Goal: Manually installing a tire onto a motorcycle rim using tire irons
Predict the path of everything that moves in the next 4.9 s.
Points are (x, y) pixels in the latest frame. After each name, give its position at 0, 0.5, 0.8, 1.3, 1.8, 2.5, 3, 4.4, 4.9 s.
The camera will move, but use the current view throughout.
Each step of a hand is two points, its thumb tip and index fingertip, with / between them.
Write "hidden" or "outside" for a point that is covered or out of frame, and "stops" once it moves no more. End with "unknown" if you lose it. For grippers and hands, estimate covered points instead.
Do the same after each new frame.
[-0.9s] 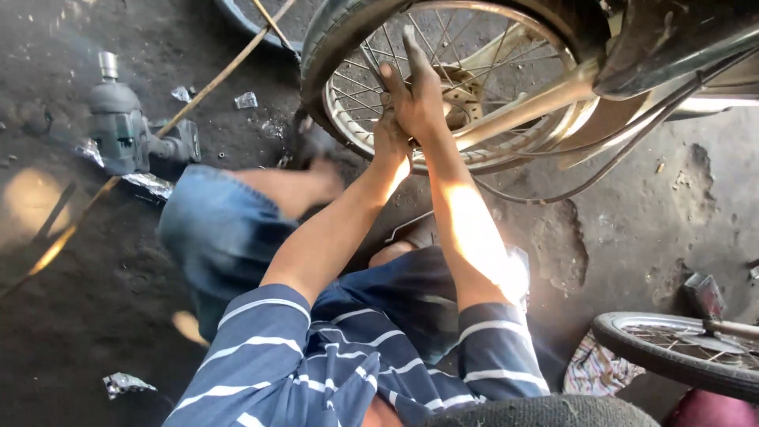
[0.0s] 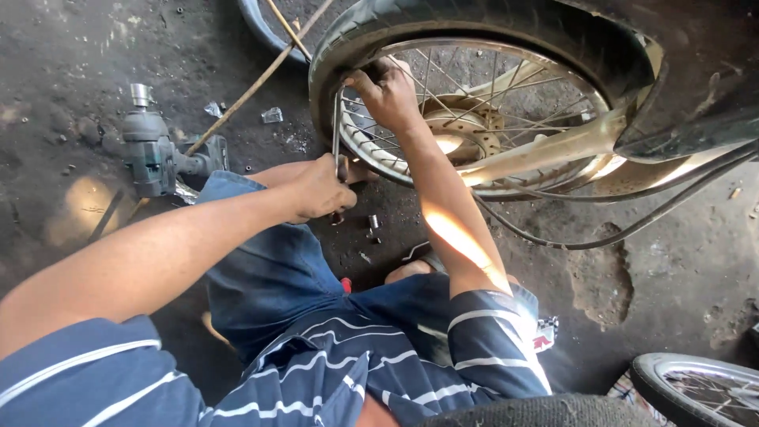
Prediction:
metal tire iron: (337, 145) (329, 143) (325, 136) (183, 64) (383, 126) (439, 103) (446, 91) (331, 145) (293, 106)
left hand: (323, 176)/(342, 184) (321, 198)/(313, 192) (314, 192)/(307, 178) (171, 93)/(151, 81) (398, 126)/(400, 132) (440, 97)/(445, 72) (462, 89)/(467, 78) (320, 185)/(315, 183) (258, 137)/(257, 131)
right hand: (349, 73)/(348, 75) (347, 70)/(341, 66) (345, 66)/(341, 64) (344, 78)/(352, 77) (477, 45)/(446, 66) (550, 85)/(494, 80) (555, 84)/(492, 79) (354, 68)/(356, 64) (345, 60)/(351, 65)

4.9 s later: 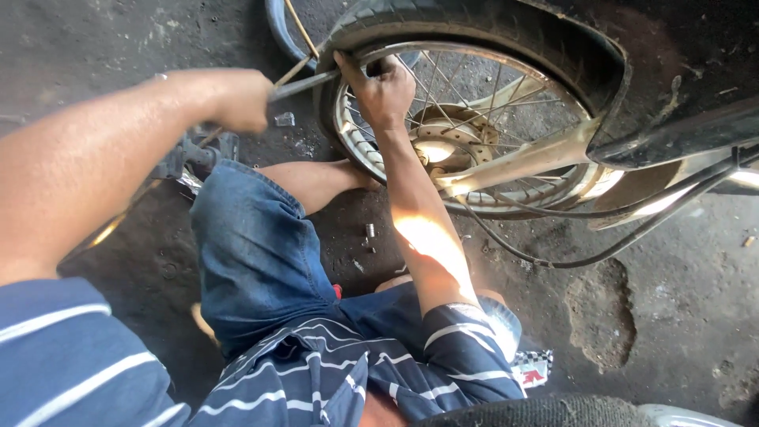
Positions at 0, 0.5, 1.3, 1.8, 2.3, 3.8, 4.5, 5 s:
metal tire iron: (282, 91) (316, 77) hidden hidden hidden (309, 144) stops
spoked motorcycle wheel with black tire: (466, 107) (469, 106) (477, 113) (447, 111) (434, 103) (432, 107) (421, 100) (413, 94)
left hand: (252, 122)/(253, 118) (293, 74)/(290, 53) (334, 42)/(352, 9) (346, 12)/(355, 43) (343, 10)/(346, 42) unknown
right hand: (339, 57)/(348, 66) (362, 41)/(367, 73) (432, 101)/(425, 93) (355, 67)/(366, 72) (375, 73)/(390, 61) (456, 69)/(503, 10) unknown

